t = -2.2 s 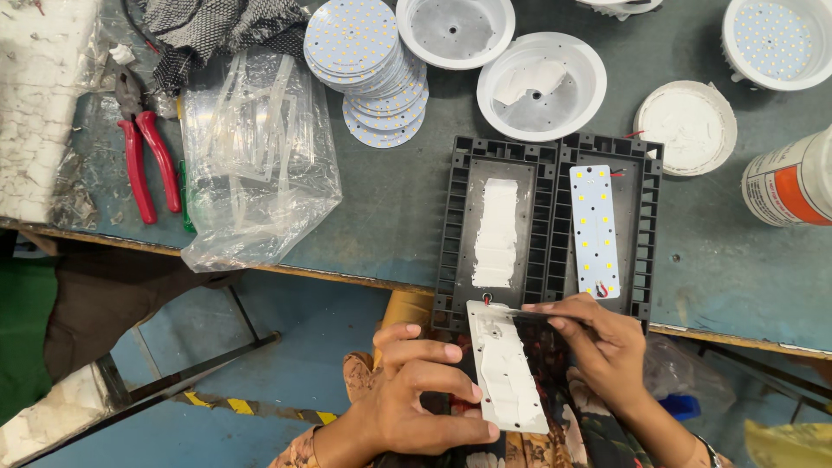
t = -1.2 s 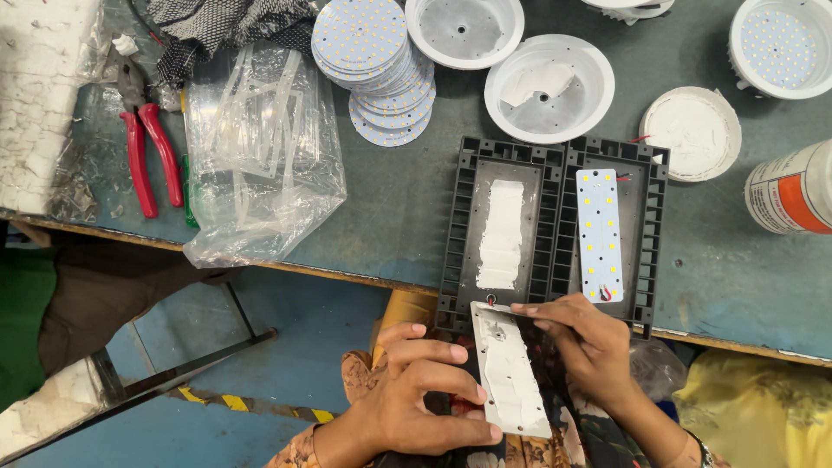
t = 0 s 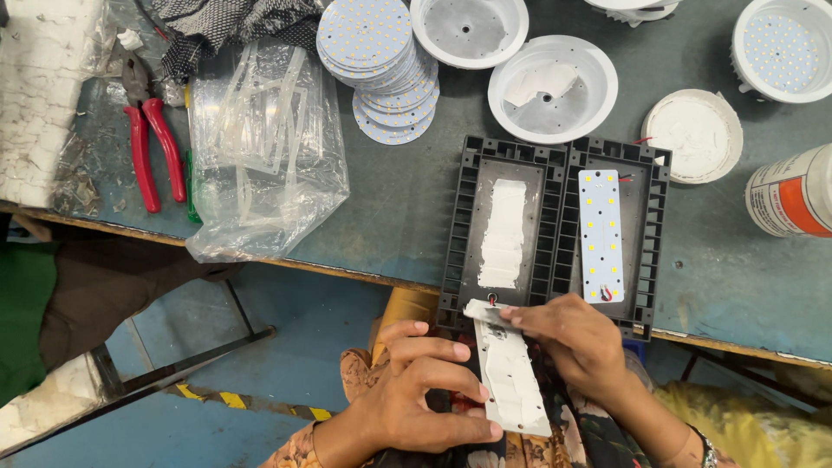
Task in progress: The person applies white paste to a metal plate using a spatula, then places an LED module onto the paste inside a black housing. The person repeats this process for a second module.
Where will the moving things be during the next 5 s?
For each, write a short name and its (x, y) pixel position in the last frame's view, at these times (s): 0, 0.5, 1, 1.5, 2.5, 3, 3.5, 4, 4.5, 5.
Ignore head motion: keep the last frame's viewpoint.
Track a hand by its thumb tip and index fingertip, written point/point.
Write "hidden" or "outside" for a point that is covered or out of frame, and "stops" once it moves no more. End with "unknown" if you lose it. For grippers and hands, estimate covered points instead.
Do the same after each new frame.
flat metal spatula blade: (501, 316) (507, 314) (528, 311) (540, 329) (539, 311) (534, 321) (538, 323) (532, 336) (520, 320) (536, 335)
right hand: (540, 328)/(523, 320) (546, 324)/(530, 316) (566, 322)/(559, 313) (580, 335)/(563, 325) (588, 324)/(570, 314) (577, 329)/(562, 321) (567, 330)/(559, 321) (564, 343)/(543, 339) (555, 330)/(538, 324) (603, 341)/(577, 326)

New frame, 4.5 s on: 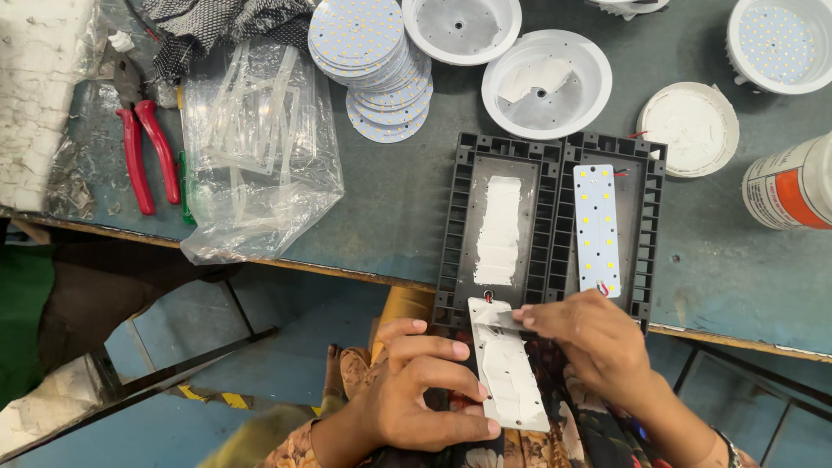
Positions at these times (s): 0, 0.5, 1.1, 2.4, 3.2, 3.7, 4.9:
flat metal spatula blade: (516, 320) (532, 335) (521, 344) (529, 324) (509, 332) (506, 347) (515, 376)
left hand: (487, 410)/(494, 434) (487, 407)/(497, 435) (485, 409)/(493, 433) (485, 410)/(494, 439) (486, 418)/(495, 440) (491, 416)/(492, 433) (490, 402)/(442, 399)
right hand: (550, 330)/(534, 324) (598, 340)/(573, 326) (572, 357)/(557, 348) (559, 332)/(548, 323) (543, 337)/(530, 329) (551, 349)/(533, 343) (560, 386)/(549, 372)

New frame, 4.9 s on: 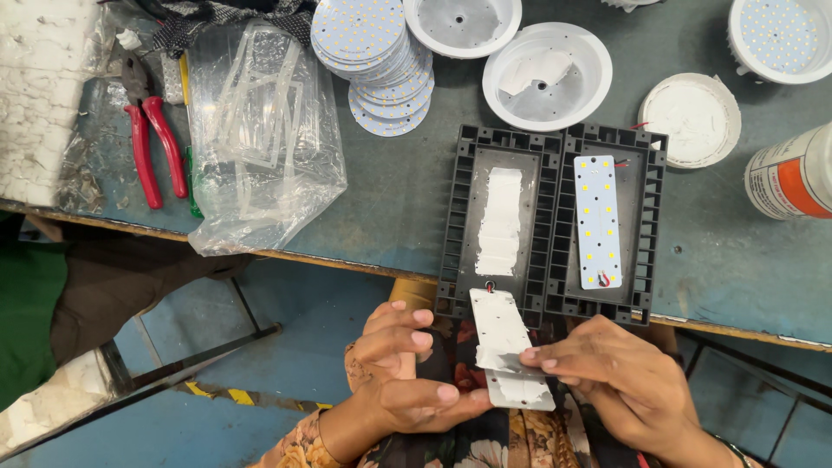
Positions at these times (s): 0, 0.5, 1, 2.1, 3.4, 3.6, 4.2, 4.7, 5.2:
rectangular LED module board: (508, 348) (508, 347) (512, 355) (509, 347) (516, 351) (519, 351) (523, 352) (540, 332) (534, 239)
flat metal spatula blade: (519, 365) (530, 392) (542, 407) (546, 307) (566, 323) (564, 325) (574, 348) (670, 334) (691, 341)
left hand: (494, 392)/(445, 387) (493, 401)/(437, 386) (500, 391)/(433, 384) (495, 388)/(440, 380) (508, 396)/(460, 391) (513, 396)/(465, 394) (518, 405)/(476, 396) (531, 354)/(482, 354) (547, 228)/(545, 173)
right hand: (564, 375)/(553, 361) (583, 397)/(572, 383) (590, 419)/(587, 403) (579, 313)/(565, 302) (597, 322)/(587, 309) (592, 321)/(584, 308) (607, 341)/(598, 324) (717, 332)/(709, 320) (738, 343)/(733, 330)

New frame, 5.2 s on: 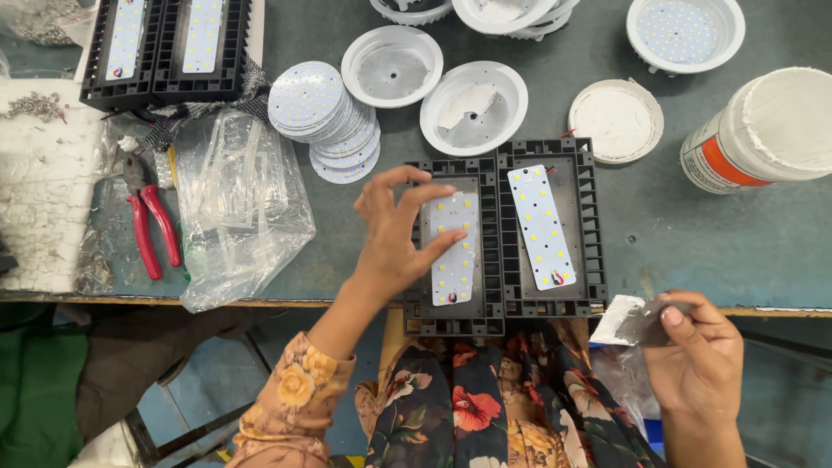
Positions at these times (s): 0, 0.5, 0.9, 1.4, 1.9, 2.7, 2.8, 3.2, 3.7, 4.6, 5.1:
flat metal spatula blade: (634, 322) (636, 322) (633, 320) (622, 314) (614, 300) (688, 299) (683, 297) (670, 285) (657, 282) stops
left hand: (463, 237)/(447, 192) (449, 224)/(437, 178) (448, 255)/(438, 231) (452, 254)/(447, 225) (449, 255)/(445, 228) (449, 287)/(455, 223) (448, 289)/(456, 226) (447, 294)/(468, 255) (440, 294)/(462, 270) (447, 274)/(454, 266) (446, 275)/(456, 263)
right hand: (675, 316)/(668, 305) (677, 315)/(669, 305) (674, 312)/(667, 302) (658, 307)/(650, 298) (644, 296)/(637, 282) (696, 300)/(690, 290) (689, 294)/(687, 287) (681, 281)/(678, 275) (668, 279)/(666, 273) stops

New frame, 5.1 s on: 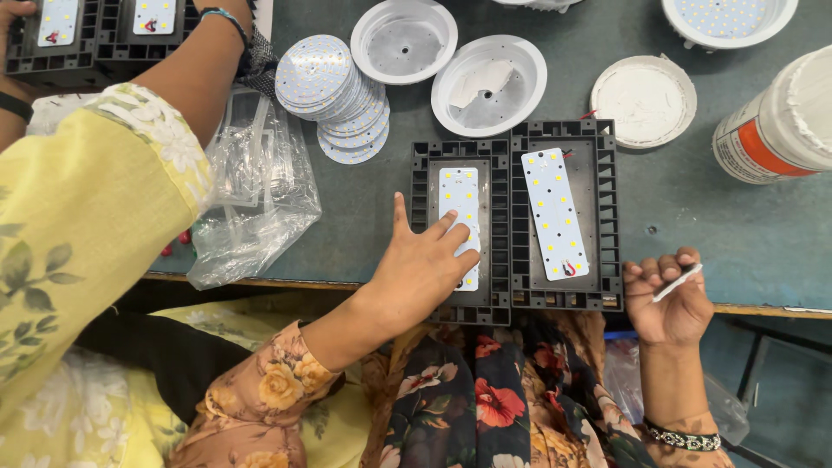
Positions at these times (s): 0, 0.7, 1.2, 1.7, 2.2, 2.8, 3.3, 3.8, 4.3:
rectangular LED module board: (555, 213) (555, 213) (555, 213) (547, 223) (542, 222) (552, 226) (554, 222) (558, 235) (552, 243)
flat metal spatula blade: (677, 282) (679, 287) (655, 279) (665, 261) (655, 267) (658, 272) (662, 271) stops
left hand: (451, 271)/(462, 258) (445, 272)/(454, 231) (514, 259)/(515, 206) (547, 219)/(554, 160) (541, 212)/(536, 162) (558, 195)/(569, 149) (556, 174)/(573, 137) (559, 211)/(567, 158) (501, 259)/(509, 206)
right hand: (686, 277)/(684, 271) (695, 283)/(687, 277) (674, 282)/(663, 270) (676, 261)/(671, 262) (671, 265)/(663, 268) (675, 268)/(667, 268) stops

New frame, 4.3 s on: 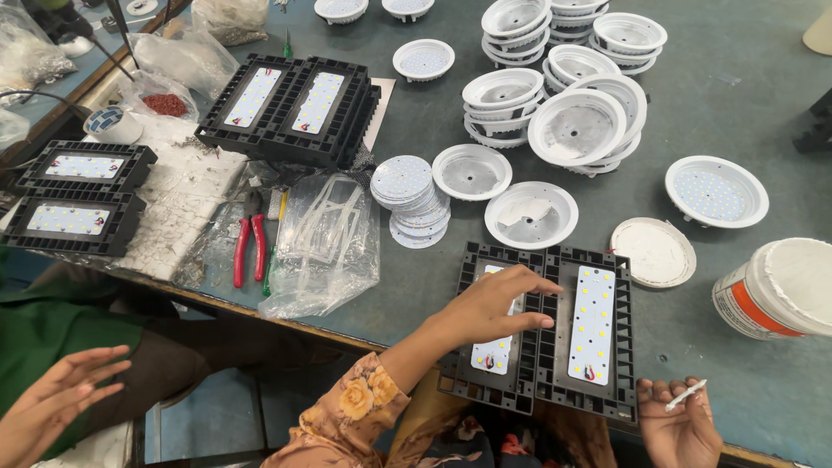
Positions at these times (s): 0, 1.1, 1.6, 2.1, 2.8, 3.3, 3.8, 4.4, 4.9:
rectangular LED module board: (591, 325) (608, 332) (639, 346) (662, 362) (647, 388) (645, 388) (645, 388) (637, 378) (637, 383)
flat metal spatula blade: (685, 394) (692, 410) (704, 406) (681, 340) (600, 281) (590, 299) (592, 316) (610, 324) (601, 321)
left hand: (550, 329)/(559, 292) (595, 314)/(594, 268) (626, 316)/(630, 300) (652, 387)/(660, 370) (625, 395)/(620, 398) (620, 390)/(624, 396) (624, 393)/(617, 396) (629, 397)/(614, 393) (628, 401)/(619, 394)
right hand: (697, 395)/(691, 394) (713, 412)/(706, 399) (732, 413)/(726, 402) (702, 347)/(699, 334) (608, 312)/(597, 282) (596, 329)/(582, 302) (606, 346)/(584, 318) (624, 316)/(626, 308) (602, 308)/(617, 309)

